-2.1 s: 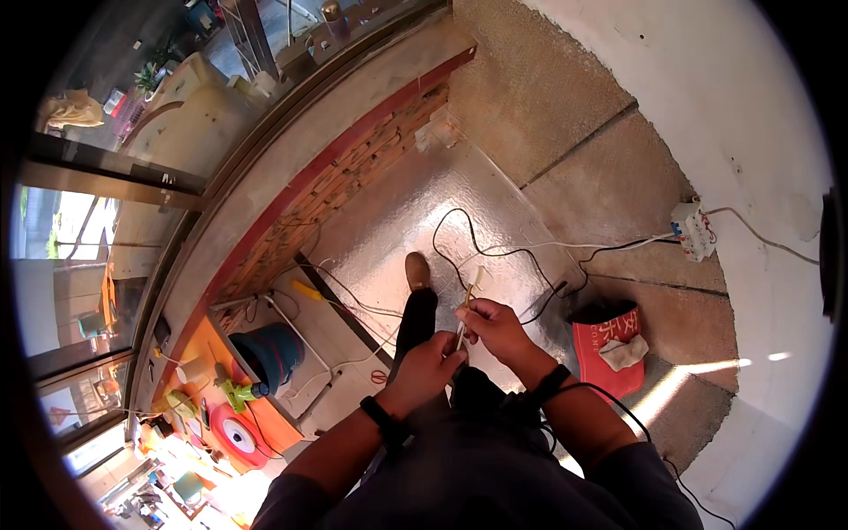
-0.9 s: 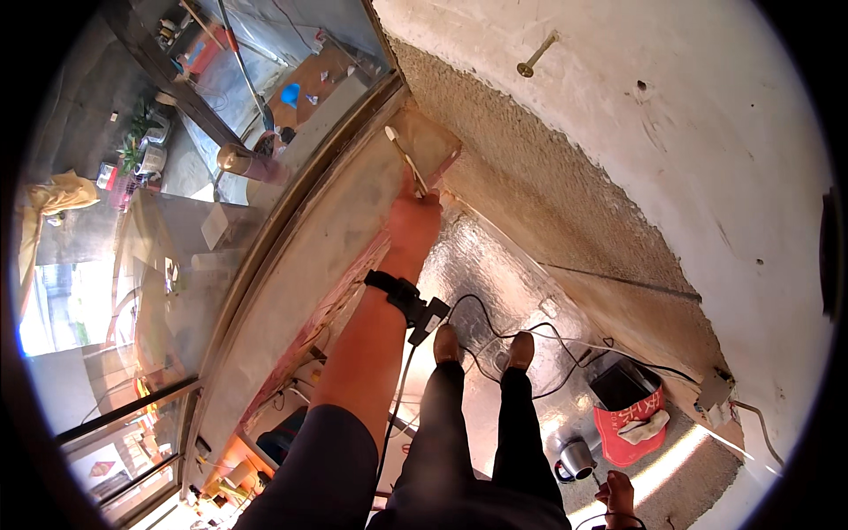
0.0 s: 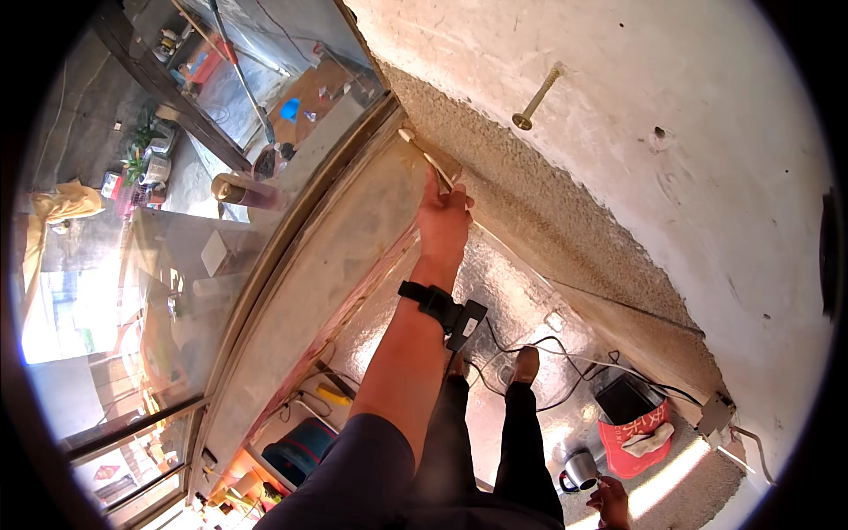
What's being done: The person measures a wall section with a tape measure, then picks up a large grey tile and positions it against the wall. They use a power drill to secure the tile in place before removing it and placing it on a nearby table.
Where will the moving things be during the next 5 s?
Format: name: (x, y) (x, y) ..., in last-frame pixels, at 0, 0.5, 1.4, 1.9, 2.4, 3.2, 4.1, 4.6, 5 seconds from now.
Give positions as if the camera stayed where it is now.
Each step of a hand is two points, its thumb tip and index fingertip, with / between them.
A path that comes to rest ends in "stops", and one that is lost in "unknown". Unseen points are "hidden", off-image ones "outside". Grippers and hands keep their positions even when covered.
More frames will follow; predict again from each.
white and olive toothbrush: (431, 162) (411, 179) (396, 164) (400, 162) (401, 166) (430, 179) (425, 212) (432, 214) (423, 204)
left hand: (462, 192)/(434, 169) (418, 214)/(406, 192) (384, 186)/(388, 177) (388, 187)/(391, 179) (398, 195)/(396, 184) (438, 211)/(426, 189) (434, 243)/(422, 216) (441, 248)/(427, 221) (436, 240)/(418, 215)
right hand: (611, 488)/(605, 480) (600, 485)/(598, 479) (596, 477)/(594, 473) (589, 479)/(589, 472) (590, 473)/(589, 468) stops

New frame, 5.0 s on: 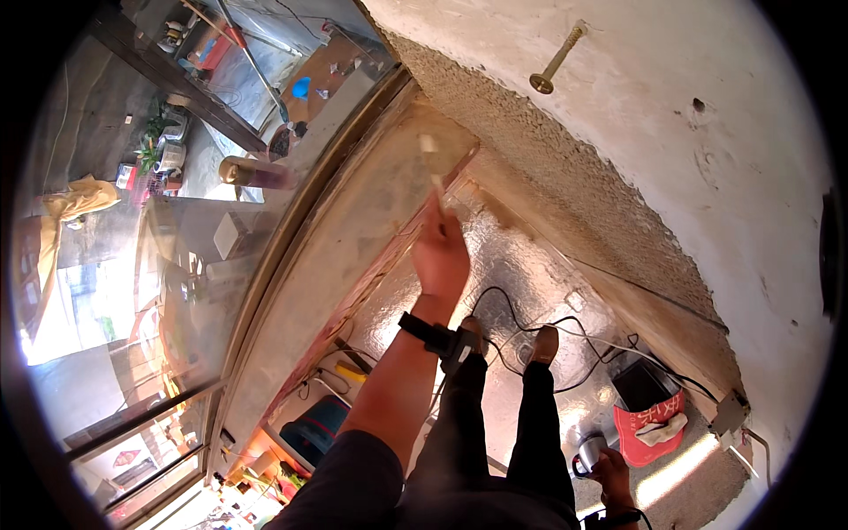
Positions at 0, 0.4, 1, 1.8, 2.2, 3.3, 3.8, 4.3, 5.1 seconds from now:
white and olive toothbrush: (436, 180) (436, 143) (429, 137) (382, 105) (377, 102) (384, 118) (381, 119) (375, 124) (383, 115)
left hand: (450, 218)/(430, 192) (459, 166)/(436, 152) (443, 165)/(428, 150) (384, 99)/(386, 99) (378, 90)/(380, 97) (379, 117)/(380, 117) (387, 121)/(386, 119) (376, 124)/(377, 120) (387, 114)/(387, 113)
right hand: (602, 458)/(602, 451) (603, 462)/(603, 454) (600, 460)/(597, 455) (596, 461)/(596, 455) (595, 460)/(593, 453) (590, 462)/(588, 455) stops

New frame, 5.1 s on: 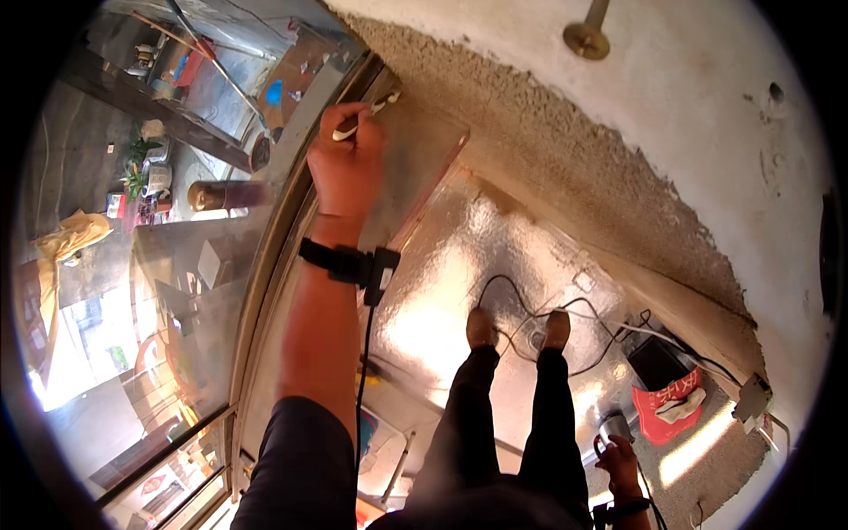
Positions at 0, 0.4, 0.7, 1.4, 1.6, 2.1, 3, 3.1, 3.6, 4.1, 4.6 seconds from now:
white and olive toothbrush: (364, 115) (353, 120) (360, 121) (367, 133) (369, 135) (370, 134) (487, 290) (450, 238) (385, 131) (389, 130) (404, 136)
left hand: (369, 114)/(369, 113) (357, 116)/(357, 115) (364, 116)/(365, 113) (372, 140)/(373, 128) (377, 137)/(377, 127) (377, 140)/(367, 127) (487, 285)/(495, 273) (457, 249)/(464, 240) (385, 143)/(390, 154) (392, 141)/(387, 138) (410, 146)/(398, 124)
right hand: (609, 452)/(608, 445) (610, 449)/(609, 441) (608, 451)/(607, 443) (610, 448)/(608, 440) (611, 447)/(610, 439) (612, 447)/(610, 439) (486, 349)/(487, 337) (498, 359)/(499, 341) (630, 411)/(635, 388) (614, 414)/(620, 388) (616, 409)/(623, 382)

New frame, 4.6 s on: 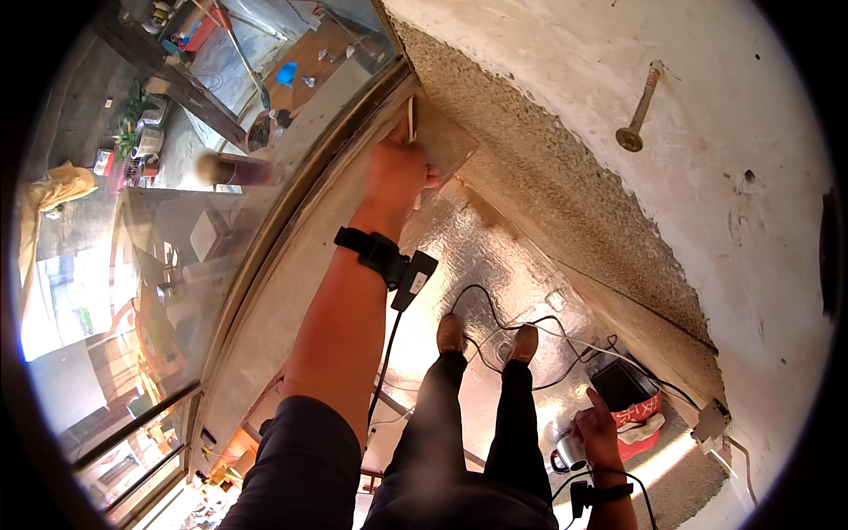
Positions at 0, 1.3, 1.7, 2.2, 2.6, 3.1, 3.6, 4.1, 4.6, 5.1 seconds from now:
white and olive toothbrush: (412, 135) (402, 131) (399, 137) (409, 125) (410, 119) (405, 123) (396, 136) (400, 129) (379, 167) (349, 233)
left hand: (417, 145)/(407, 122) (399, 143)/(394, 116) (403, 156)/(399, 129) (406, 145)/(404, 116) (401, 148)/(401, 116) (402, 147)/(401, 119) (394, 156)/(389, 128) (396, 149)/(392, 124) (380, 188)/(374, 157) (350, 257)/(340, 228)
right hand: (579, 418)/(588, 393) (569, 421)/(582, 392) (571, 421)/(583, 396) (570, 420)/(581, 394) (569, 422)/(580, 396) (569, 424)/(581, 398) (572, 425)/(583, 400) (571, 424)/(582, 400) (570, 422)/(580, 397) (567, 405)/(573, 377)

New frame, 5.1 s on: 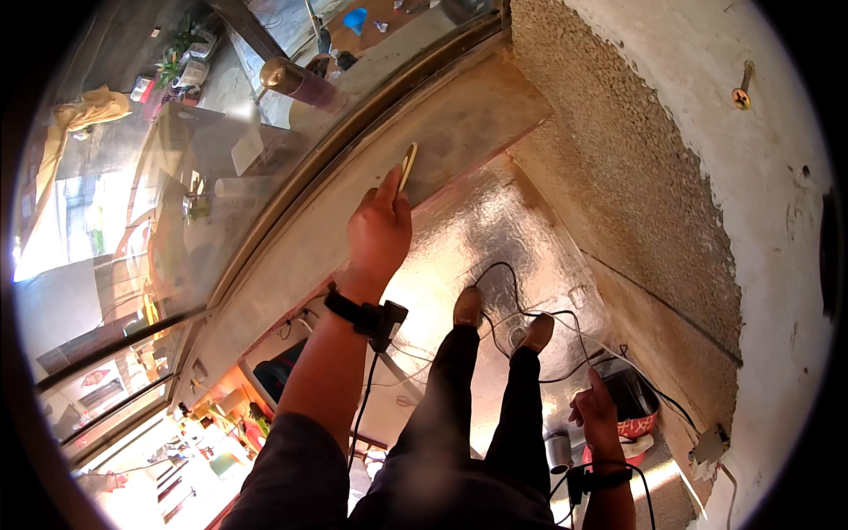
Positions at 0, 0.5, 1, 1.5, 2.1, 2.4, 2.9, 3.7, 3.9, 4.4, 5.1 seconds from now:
white and olive toothbrush: (405, 172) (456, 87) (480, 73) (483, 78) (487, 95) (482, 82) (524, 126) (357, 201) (365, 175) (438, 108) (463, 81)
left hand: (401, 197)/(397, 166) (445, 113)/(451, 86) (461, 104)/(470, 71) (473, 103)/(480, 74) (488, 114)/(488, 89) (472, 110)/(475, 93) (490, 134)/(496, 115) (356, 222)/(356, 202) (360, 197)/(359, 178) (429, 135)/(429, 115) (444, 115)/(450, 98)
right hand: (580, 398)/(590, 371) (581, 416)/(594, 392) (574, 413)/(588, 391) (573, 415)/(587, 393) (570, 414)/(584, 392) (575, 415)/(588, 393) (578, 415)/(591, 393) (566, 402)/(578, 373) (566, 403)/(578, 374) (567, 413)/(580, 391) (570, 415)/(584, 394)

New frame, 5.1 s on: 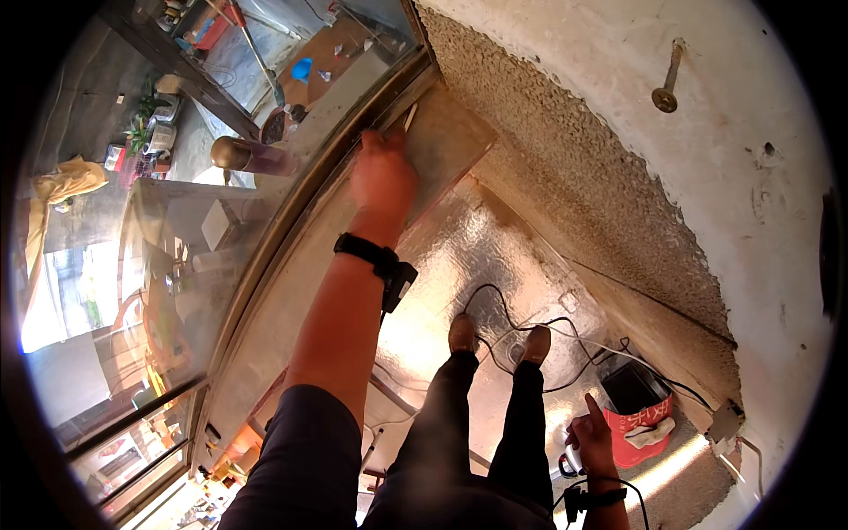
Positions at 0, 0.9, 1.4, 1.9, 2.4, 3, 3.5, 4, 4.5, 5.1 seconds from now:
white and olive toothbrush: (408, 121) (450, 126) (518, 241) (502, 445) (437, 467) (321, 503) (332, 493) (343, 499) (356, 513) (313, 489)
left hand: (395, 158)/(399, 140) (445, 161)/(447, 137) (497, 263)/(510, 243) (494, 466)/(492, 447) (434, 489)/(440, 483) (333, 511)/(337, 507) (346, 508)/(349, 502) (362, 519)/(367, 512) outside outside
right hand: (576, 423)/(587, 399) (573, 428)/(585, 403) (575, 426)/(586, 401) (522, 427)/(518, 419) (439, 441)/(440, 438) (317, 460)/(325, 454) (330, 495)/(334, 485) (350, 504)/(357, 502) (361, 518)/(363, 514) (322, 497)/(319, 487)

